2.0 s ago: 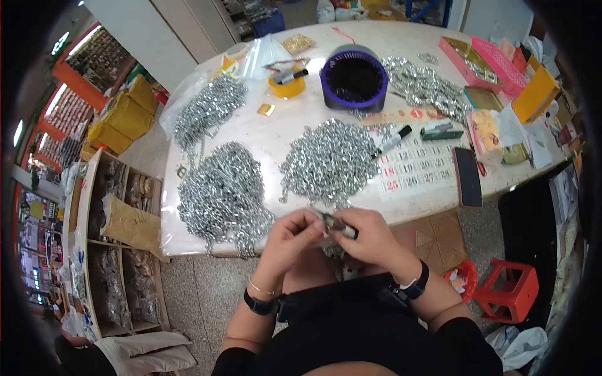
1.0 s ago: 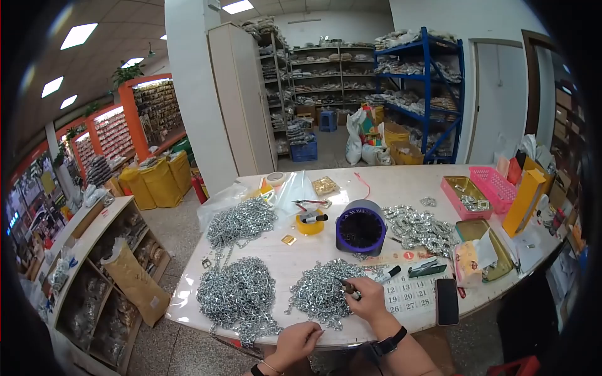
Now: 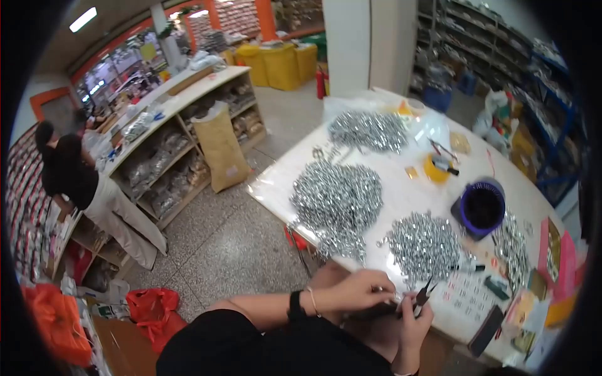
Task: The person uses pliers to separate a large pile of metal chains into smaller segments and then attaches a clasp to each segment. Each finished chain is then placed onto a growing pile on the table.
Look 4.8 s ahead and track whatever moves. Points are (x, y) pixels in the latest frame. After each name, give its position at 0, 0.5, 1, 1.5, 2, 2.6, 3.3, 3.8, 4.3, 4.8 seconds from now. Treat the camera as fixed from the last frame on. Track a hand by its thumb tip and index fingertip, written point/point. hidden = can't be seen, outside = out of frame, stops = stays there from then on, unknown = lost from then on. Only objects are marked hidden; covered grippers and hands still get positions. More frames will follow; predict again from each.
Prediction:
pliers with green handles: (421, 298) (383, 302) (402, 300) (443, 312) (424, 293) (394, 298) (429, 296) (431, 301) (422, 298) (423, 296)
long tangled silver chain: (336, 200) (351, 208) (346, 204) (349, 205) (355, 203) (358, 206) (358, 204) (356, 204) (351, 204) (351, 205)
left hand: (390, 298)/(391, 292) (380, 299)/(386, 299) (382, 301)/(386, 300) (384, 284)/(389, 271) (397, 304)/(406, 288) (396, 297)/(404, 297) (389, 297)/(395, 289) (377, 284)/(380, 279) (376, 279)/(377, 274) (375, 278)/(375, 275)
right hand: (408, 297)/(408, 293) (367, 311)/(392, 280) (384, 301)/(401, 282) (420, 304)/(424, 307) (407, 293)/(405, 299) (381, 300)/(406, 275) (408, 295)/(413, 290) (422, 303)/(426, 310) stops

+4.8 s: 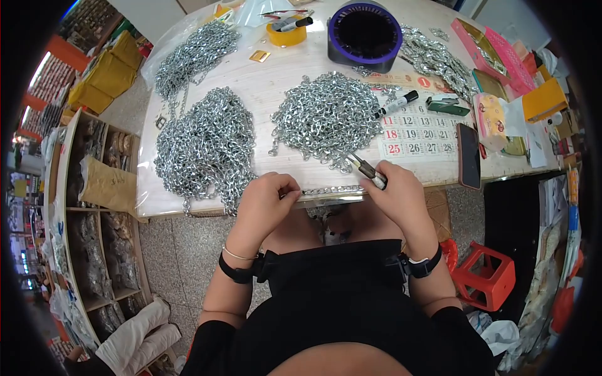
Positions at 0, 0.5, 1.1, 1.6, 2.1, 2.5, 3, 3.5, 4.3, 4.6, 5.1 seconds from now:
pliers with green handles: (367, 170) (342, 209) (321, 210) (319, 212) (310, 205) (349, 161) (295, 192) (293, 192) (370, 217) (374, 222) (392, 191)
long tangled silver chain: (205, 149) (209, 145) (209, 145) (208, 145) (206, 145) (204, 148) (203, 148) (201, 148) (190, 150) (196, 154) (207, 161)
short silver chain segment: (332, 190) (342, 186) (334, 185) (322, 184) (319, 214) (333, 159) hidden hidden hidden hidden hidden
left hand: (296, 194)/(293, 190) (305, 187)/(303, 183) (303, 183)/(303, 179) (291, 186)/(289, 185) (298, 206)/(298, 202) (300, 191)/(301, 194) (298, 195)/(301, 185) (296, 199)/(301, 184) (234, 172)/(238, 158) (266, 191)/(272, 171) (226, 192)/(223, 185)
right hand: (366, 181)/(379, 181) (337, 228)/(328, 227) (317, 223)/(307, 229) (314, 229)/(310, 230) (327, 195)/(314, 182) (328, 175)/(329, 160) (282, 214)/(287, 158) (285, 203)/(287, 167) (347, 209)/(351, 204) (352, 217)/(357, 212) (365, 187)/(372, 187)

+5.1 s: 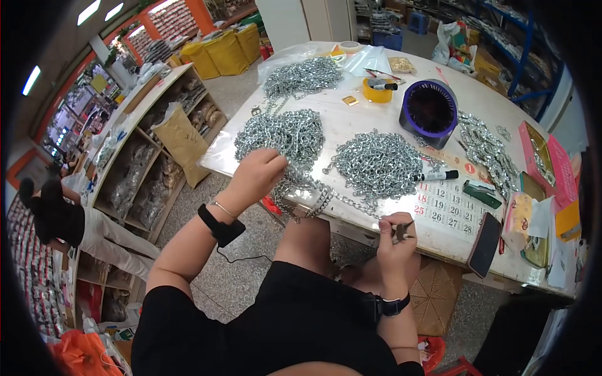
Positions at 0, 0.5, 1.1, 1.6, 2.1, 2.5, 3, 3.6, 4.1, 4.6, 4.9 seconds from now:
pliers with green handles: (399, 231) (422, 224) (421, 218) (407, 211) (410, 209) (411, 209) (394, 220) (368, 237) (364, 271) (331, 250) (338, 252)
long tangled silver chain: (280, 141) (281, 145) (276, 144) (273, 137) (262, 78) (277, 107) (274, 119) (266, 154) (275, 136) stops
left hand: (280, 172)/(281, 165) (291, 172)/(297, 164) (291, 176)/(292, 167) (236, 39)/(235, 41) outside outside unknown
right hand: (379, 219)/(385, 221) (401, 216)/(398, 221) (399, 214)/(397, 216) (389, 212)/(386, 214) (392, 208)/(389, 212) (392, 209)/(390, 213) unknown

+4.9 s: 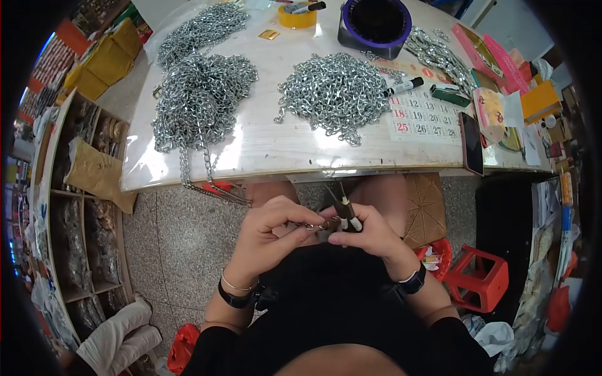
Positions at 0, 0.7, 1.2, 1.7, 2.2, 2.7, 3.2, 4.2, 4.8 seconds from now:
pliers with green handles: (344, 211) (373, 202) (344, 237) (395, 143) (388, 137) (381, 138) (382, 136) (314, 193) (315, 188)
left hand: (308, 229)/(315, 222) (247, 217)/(244, 210) (329, 250)/(332, 225) (308, 166)/(306, 163) (300, 156)/(298, 150) (303, 162)/(301, 156) (303, 163)/(301, 158) (301, 159)/(301, 155) (298, 160)/(300, 156)
right hand: (328, 240)/(323, 226) (357, 220)/(354, 213) (340, 243)/(340, 231) (383, 159)/(387, 156) (379, 157)/(387, 161) (374, 160)/(384, 161) (373, 161)/(385, 160) (307, 206)/(292, 204) (307, 201)/(296, 207)

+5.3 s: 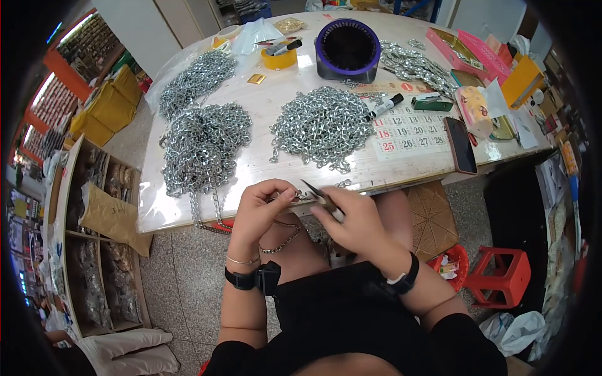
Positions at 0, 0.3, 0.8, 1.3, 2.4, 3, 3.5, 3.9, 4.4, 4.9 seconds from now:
pliers with green handles: (326, 202) (306, 191) (312, 172) (272, 190) (280, 178) (328, 170) (383, 166) (375, 169) (372, 169) (369, 169)
short silver chain segment: (339, 185) (298, 187) (293, 172) stops
left hand: (292, 193)/(294, 191) (291, 190)/(293, 189) (288, 184)/(291, 190) (278, 190)/(284, 181) (285, 190)/(288, 176) (306, 188)/(304, 183) (285, 195)/(286, 190) (280, 202)/(278, 196) (299, 196)/(292, 192) (299, 197)/(295, 195)
right hand: (313, 214)/(316, 204) (312, 191)/(311, 179) (301, 185)/(304, 173) (267, 202)/(270, 162) (267, 198)/(273, 162) (313, 181)/(324, 179) (378, 173)/(386, 175) (368, 178)/(379, 179) stops

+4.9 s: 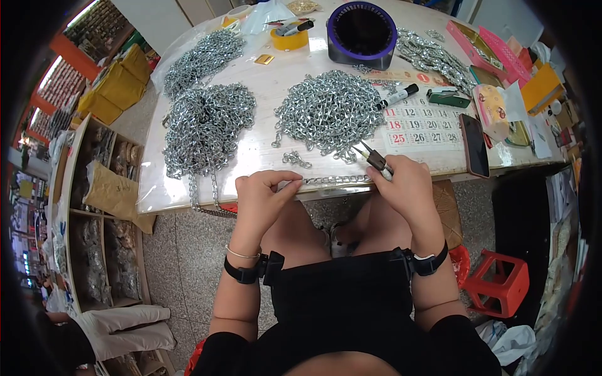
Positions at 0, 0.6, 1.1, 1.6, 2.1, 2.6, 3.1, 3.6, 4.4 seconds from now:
pliers with green handles: (376, 161) (326, 214) (321, 207) (316, 207) (312, 206) (312, 205) (314, 204) (320, 178) (339, 159)
short silver chain segment: (336, 179) (346, 178) (344, 179) (315, 178) (312, 183) (314, 185) (314, 182) (310, 180) (314, 176)
left hand: (300, 185)/(296, 182) (305, 179)/(306, 174) (306, 179)/(307, 173) (303, 169)/(304, 167) (298, 172)/(299, 170) (300, 175)/(301, 171) (300, 174)/(302, 169) (300, 178)/(303, 180) (308, 180)/(308, 179)
right hand: (372, 170)/(386, 171) (318, 230)/(308, 227) (312, 216)/(303, 224) (307, 219)/(298, 225) (302, 219)/(291, 220) (304, 216)/(290, 223) (306, 215)/(295, 226) (318, 187)/(318, 172) (317, 175)/(316, 166)

